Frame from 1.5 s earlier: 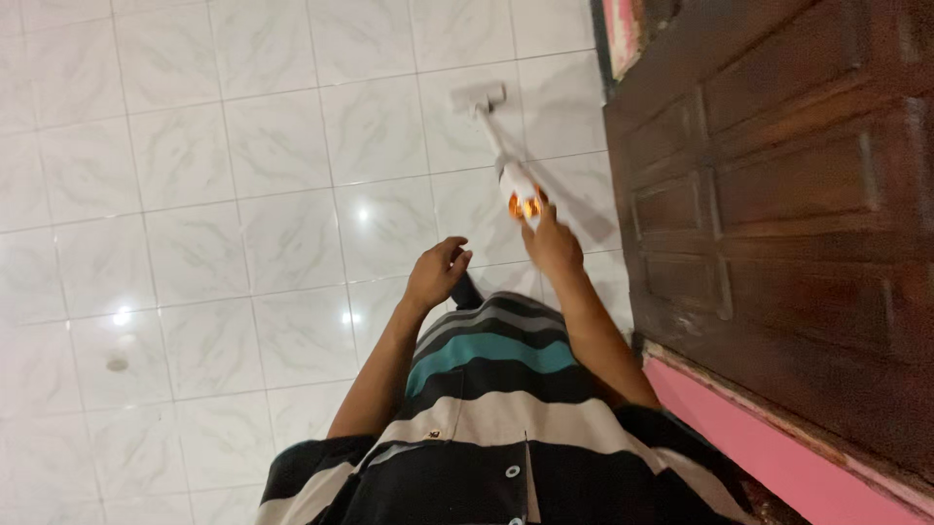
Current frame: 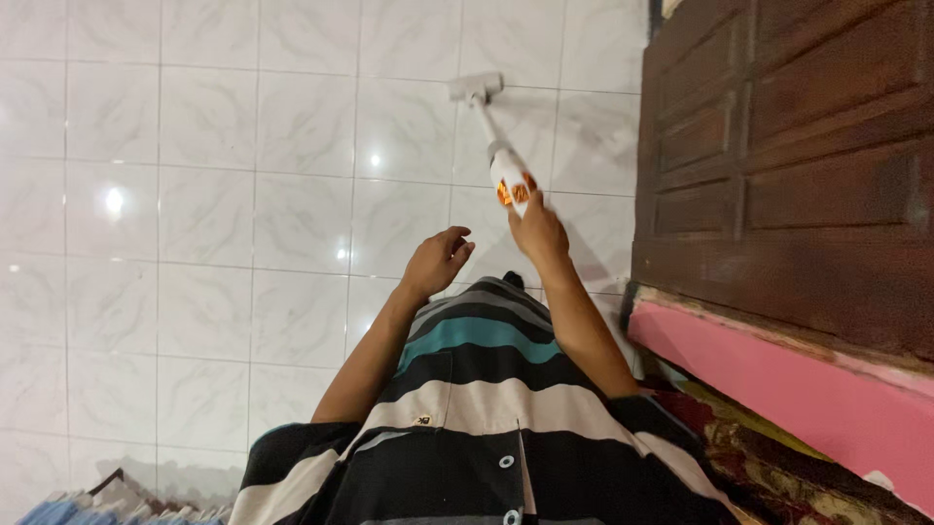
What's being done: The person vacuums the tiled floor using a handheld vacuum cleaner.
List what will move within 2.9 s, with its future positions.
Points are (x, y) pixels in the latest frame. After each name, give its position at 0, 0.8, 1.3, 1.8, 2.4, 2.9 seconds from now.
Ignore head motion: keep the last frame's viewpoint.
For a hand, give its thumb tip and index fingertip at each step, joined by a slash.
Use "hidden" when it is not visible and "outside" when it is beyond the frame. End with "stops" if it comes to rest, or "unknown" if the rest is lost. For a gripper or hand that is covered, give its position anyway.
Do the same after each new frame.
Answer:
white and orange stick vacuum cleaner: (504, 160) (444, 174) (468, 3) outside outside outside
left hand: (471, 245)/(466, 233) (379, 230)/(380, 218) (418, 78)/(416, 70) (405, 16)/(403, 15) outside outside
right hand: (510, 210)/(535, 197) (443, 225)/(474, 220) (467, 54)/(497, 47) (487, 7)/(515, 6) outside outside

